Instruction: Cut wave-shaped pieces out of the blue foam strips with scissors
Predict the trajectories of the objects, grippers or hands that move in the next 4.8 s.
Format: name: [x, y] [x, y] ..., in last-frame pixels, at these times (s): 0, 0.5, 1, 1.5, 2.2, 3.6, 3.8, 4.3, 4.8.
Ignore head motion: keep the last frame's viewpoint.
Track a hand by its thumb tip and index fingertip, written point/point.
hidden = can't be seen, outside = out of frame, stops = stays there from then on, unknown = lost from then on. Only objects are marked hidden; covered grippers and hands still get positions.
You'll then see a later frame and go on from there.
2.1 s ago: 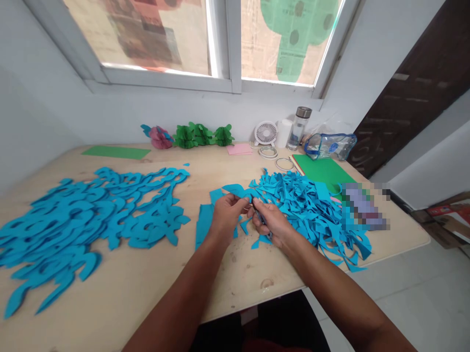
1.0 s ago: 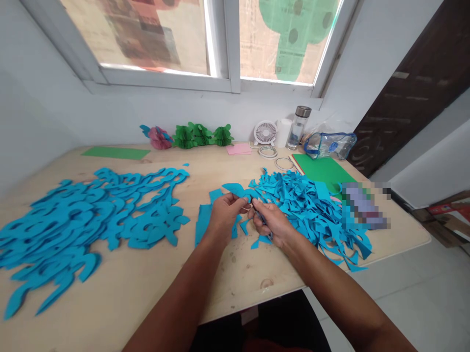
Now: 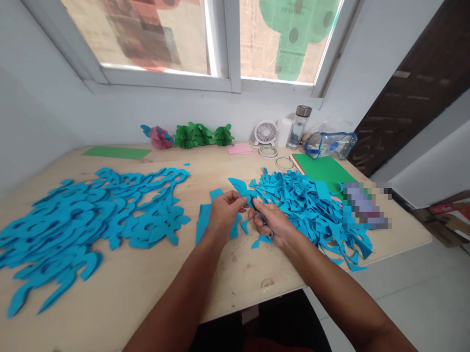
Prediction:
wave-shaped blue foam piece: [243, 191] [246, 191] [248, 190] [248, 190] [251, 190] [255, 193] stops

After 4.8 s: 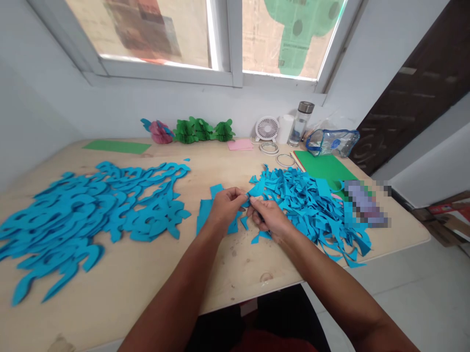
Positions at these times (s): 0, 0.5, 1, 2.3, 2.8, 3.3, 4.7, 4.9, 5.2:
small dark scissors: [253, 204] [253, 205] [253, 205] [253, 206] [261, 204] [267, 195] [261, 203] [257, 207] [258, 208]
wave-shaped blue foam piece: [256, 191] [256, 191] [256, 191] [255, 191] [251, 188] [254, 189] [243, 183] [244, 183] [246, 185]
left hand: [250, 198]/[247, 204] [249, 198]/[245, 204] [249, 198]/[245, 204] [249, 198]/[245, 205] [254, 195]/[249, 197] [255, 195]/[250, 195] [245, 189]/[238, 189] [246, 188]/[239, 191] [251, 189]/[244, 193]
right hand: [247, 196]/[249, 214] [247, 196]/[248, 215] [247, 197]/[248, 215] [248, 197]/[249, 216] [254, 190]/[252, 206] [254, 195]/[260, 198] [259, 191]/[254, 206] [253, 194]/[247, 210] [254, 191]/[249, 207]

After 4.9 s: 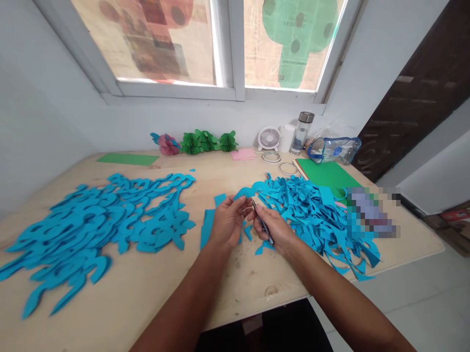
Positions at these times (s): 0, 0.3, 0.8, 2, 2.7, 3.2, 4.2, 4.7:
small dark scissors: [261, 217] [262, 217] [261, 217] [260, 215] [260, 214] [258, 217] [274, 204] [266, 210]
wave-shaped blue foam piece: [248, 193] [249, 195] [248, 196] [250, 196] [250, 196] [246, 196] [262, 204] [257, 193]
left hand: [249, 198]/[243, 201] [254, 199]/[248, 203] [257, 198]/[250, 205] [257, 200]/[251, 205] [258, 200]/[254, 208] [252, 200]/[247, 204] [261, 209]/[260, 210] [253, 202]/[253, 205]
right hand: [256, 204]/[251, 220] [258, 201]/[252, 217] [257, 202]/[257, 219] [257, 202]/[256, 217] [257, 202]/[257, 217] [254, 203]/[252, 219] [263, 203]/[267, 205] [264, 198]/[259, 209]

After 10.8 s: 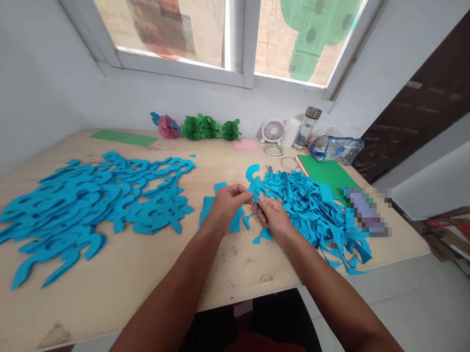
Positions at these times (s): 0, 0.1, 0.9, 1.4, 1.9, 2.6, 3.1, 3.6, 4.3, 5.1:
small dark scissors: [259, 207] [259, 208] [260, 207] [260, 206] [259, 206] [259, 205] [260, 205] [272, 197] [279, 194] [279, 194]
wave-shaped blue foam piece: [254, 184] [253, 184] [256, 184] [257, 184] [258, 183] [259, 181] [259, 181] [262, 183] [249, 175] hidden
left hand: [255, 196]/[252, 200] [255, 196]/[251, 200] [256, 196]/[252, 202] [255, 193]/[251, 196] [256, 191]/[250, 196] [257, 191]/[253, 196] [257, 192]/[252, 195] [257, 192]/[253, 195] [236, 182]/[232, 184] unknown
right hand: [258, 194]/[256, 211] [258, 194]/[256, 212] [258, 193]/[258, 212] [257, 195]/[258, 212] [257, 195]/[261, 213] [258, 193]/[261, 213] [258, 194]/[258, 212] [261, 195]/[261, 196] [267, 192]/[268, 192] [269, 196]/[267, 195]

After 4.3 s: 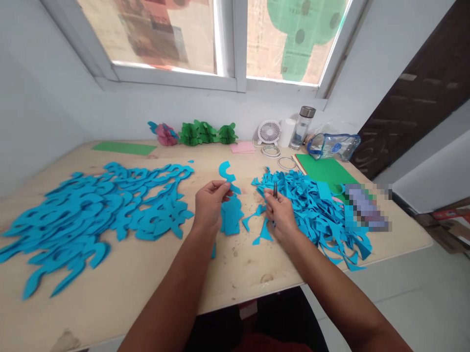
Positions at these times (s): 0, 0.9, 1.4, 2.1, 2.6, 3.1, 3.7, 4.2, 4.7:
small dark scissors: [275, 195] [276, 194] [273, 195] [272, 196] [272, 196] [269, 197] [256, 206] [265, 200] [262, 199]
wave-shaped blue foam piece: [228, 179] hidden hidden [212, 217] stops
rectangular blue foam strip: [214, 246] [214, 246] [214, 246] [219, 245] [221, 247] [219, 240] [262, 213] [282, 218] [284, 216]
right hand: [263, 193]/[265, 192] [265, 196]/[264, 196] [262, 198]/[261, 198] [261, 199]/[260, 199] [261, 199]/[260, 199] [258, 201]/[258, 201] [247, 213]/[252, 218] [254, 205]/[256, 210] [255, 202]/[252, 208]

